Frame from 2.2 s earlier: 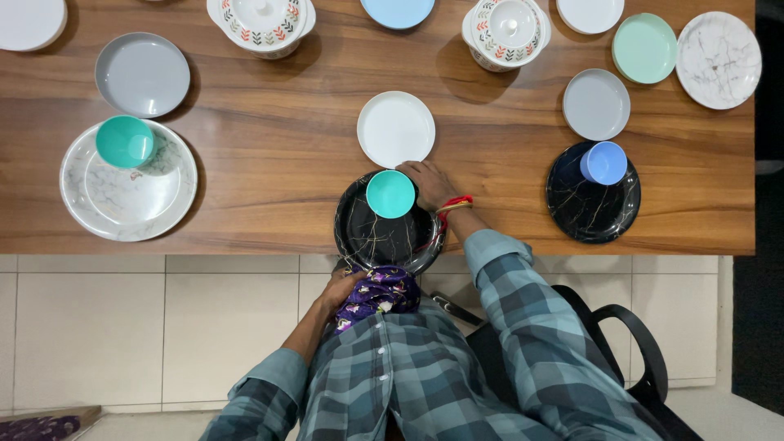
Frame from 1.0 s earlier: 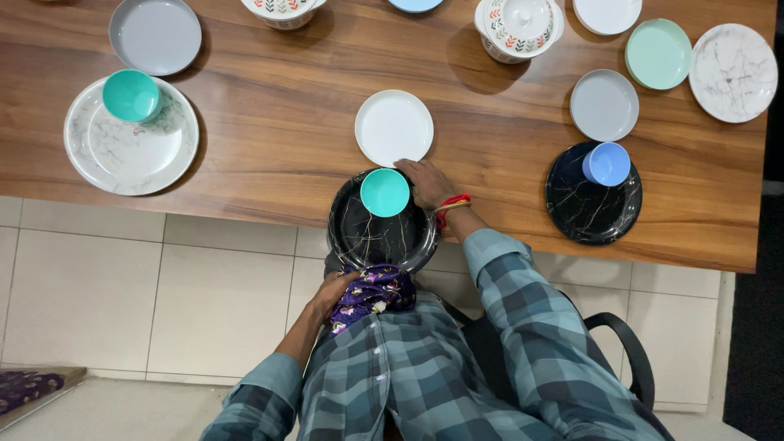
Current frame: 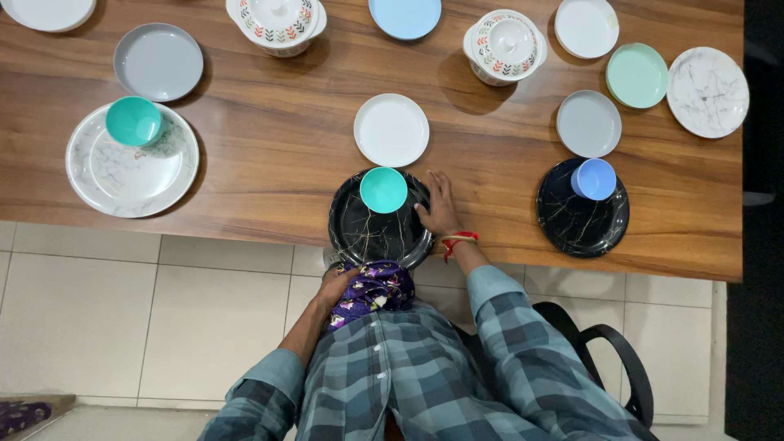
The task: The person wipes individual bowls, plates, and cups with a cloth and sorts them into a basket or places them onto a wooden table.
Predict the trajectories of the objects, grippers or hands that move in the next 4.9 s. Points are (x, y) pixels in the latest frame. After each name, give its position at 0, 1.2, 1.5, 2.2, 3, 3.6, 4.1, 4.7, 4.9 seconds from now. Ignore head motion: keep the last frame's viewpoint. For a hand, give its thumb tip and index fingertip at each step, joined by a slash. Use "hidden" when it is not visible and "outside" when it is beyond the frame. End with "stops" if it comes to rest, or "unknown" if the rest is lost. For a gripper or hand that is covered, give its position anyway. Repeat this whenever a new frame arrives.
purple floral cloth: (372, 290) (369, 293) (369, 299) (373, 301) (377, 270) (385, 273) (365, 280) (264, 234) (209, 244)
black marble plate: (381, 222) (381, 222) (381, 222) (381, 222) (385, 197) (388, 193) (392, 188) stops
teal bowl: (383, 190) (383, 190) (383, 190) (383, 190) (386, 161) (388, 159) (383, 163) stops
small white plate: (391, 130) (391, 126) (391, 130) (392, 134) (395, 103) stops
left hand: (358, 270)/(363, 273) (359, 273)/(363, 276) (360, 276)/(360, 283) (362, 280)/(365, 284) (363, 248)/(365, 251) (366, 252)/(371, 253) (344, 250)/(358, 248) (234, 259)/(201, 226) (209, 277)/(131, 228)
right hand: (418, 209)/(428, 172) (407, 182)/(394, 153) (417, 186)/(394, 167) (416, 189)/(393, 170) (423, 219)/(444, 192) (423, 229)/(451, 200) (366, 284)/(366, 233) (282, 218)/(286, 200) (231, 239)/(222, 222)

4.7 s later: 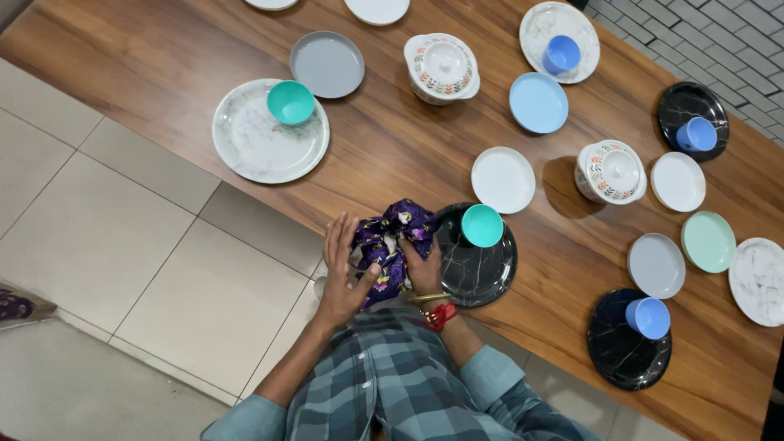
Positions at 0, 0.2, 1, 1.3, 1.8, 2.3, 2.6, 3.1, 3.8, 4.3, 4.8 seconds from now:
purple floral cloth: (391, 249) (350, 240) (175, 169) (101, 103) (84, 65) (14, 32) outside outside outside outside outside
left hand: (376, 263)/(354, 222) (356, 271)/(313, 202) (149, 145)/(184, 138) (74, 75)/(118, 76) (36, 49)/(77, 63) outside outside outside outside outside outside
right hand: (401, 239)/(408, 225) (357, 240)/(353, 222) (180, 191)/(151, 143) (111, 183)/(71, 77) (100, 96)/(58, 30) (83, 69)/(91, 56) (40, 59)/(29, 69) outside outside outside outside

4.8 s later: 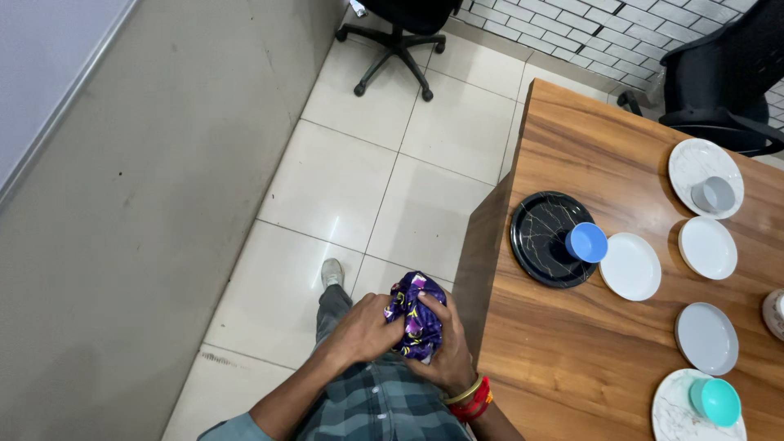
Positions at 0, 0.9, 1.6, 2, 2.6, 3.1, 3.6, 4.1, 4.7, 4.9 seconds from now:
purple floral cloth: (416, 315) (381, 138) (494, 12) (514, 3) outside outside outside outside outside outside
left hand: (410, 314)/(396, 323) (371, 129)/(358, 143) outside outside/(499, 3) outside outside outside outside outside outside
right hand: (397, 351)/(423, 291) (371, 153)/(392, 121) (492, 27)/(511, 13) (498, 10)/(502, 10) outside outside outside outside outside outside

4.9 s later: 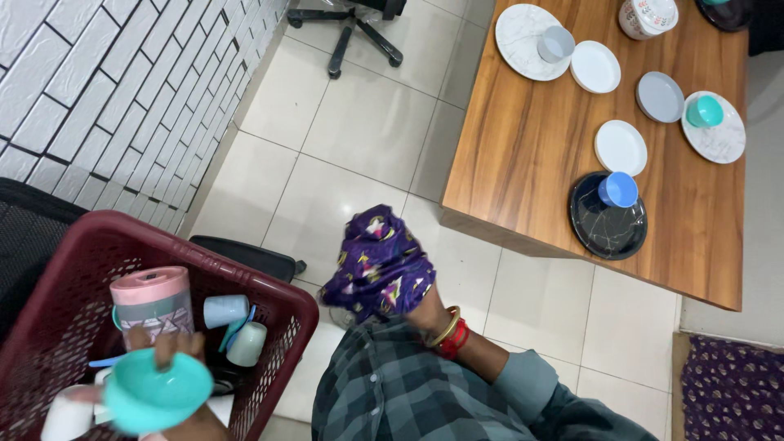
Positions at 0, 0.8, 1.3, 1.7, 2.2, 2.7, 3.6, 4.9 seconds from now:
purple floral cloth: (377, 267) (408, 210) (534, 121) (524, 46) (451, 20) outside outside outside
teal bowl: (157, 390) (364, 236) (360, 113) (376, 61) outside outside outside outside
left hand: (78, 398)/(151, 366) (348, 206)/(364, 219) (339, 79)/(357, 90) (503, 40)/(476, 56) outside outside outside outside
right hand: (378, 290)/(376, 263) (414, 205)/(400, 195) (530, 128)/(534, 108) (493, 41)/outside (433, 31)/(449, 10) outside outside outside

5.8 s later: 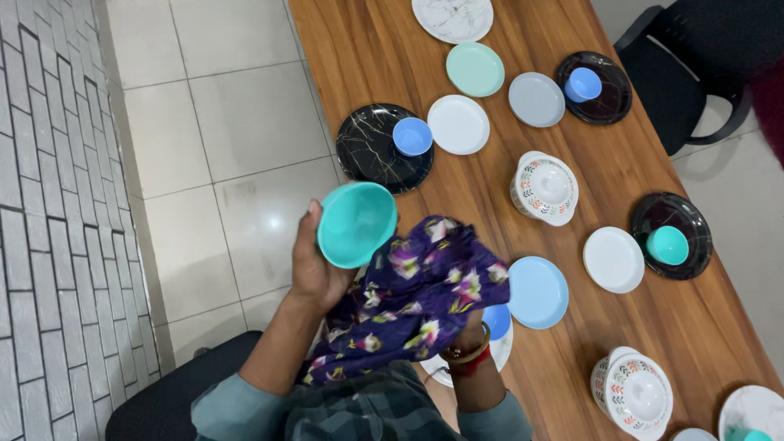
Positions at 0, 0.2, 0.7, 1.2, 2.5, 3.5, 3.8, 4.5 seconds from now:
purple floral cloth: (416, 294) (453, 253) (375, 198) (294, 157) (337, 53) (359, 45) (352, 52) (338, 29)
teal bowl: (356, 224) (349, 205) (341, 150) (211, 28) outside outside (464, 5) (467, 4)
left hand: (313, 201)/(362, 188) (298, 180)/(355, 171) (350, 162)/(361, 139) (230, 60)/(269, 46) outside outside (455, 3)/(452, 18) outside/(452, 17)
right hand: (429, 295)/(422, 260) (470, 259)/(466, 230) (369, 193)/(390, 164) (286, 142)/(294, 129) (352, 52)/(352, 46) (371, 52)/(373, 54) (363, 59)/(368, 65) (345, 40)/(354, 44)

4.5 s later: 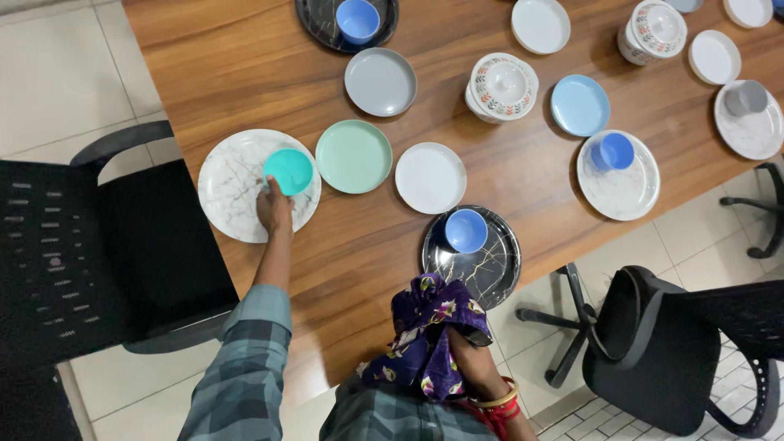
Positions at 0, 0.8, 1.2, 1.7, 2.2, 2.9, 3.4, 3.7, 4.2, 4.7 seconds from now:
purple floral cloth: (429, 337) (554, 333) (635, 367) (616, 299) (744, 260) outside outside outside outside outside
left hand: (269, 175)/(276, 187) (528, 309)/(555, 319) (627, 352)/(627, 337) (636, 314)/(637, 304) (724, 279)/(718, 266) outside outside outside outside outside
right hand: (448, 327)/(440, 315) (561, 340)/(550, 320) (663, 375)/(680, 343) (684, 375)/(765, 330) (755, 278)/outside outside outside outside outside outside

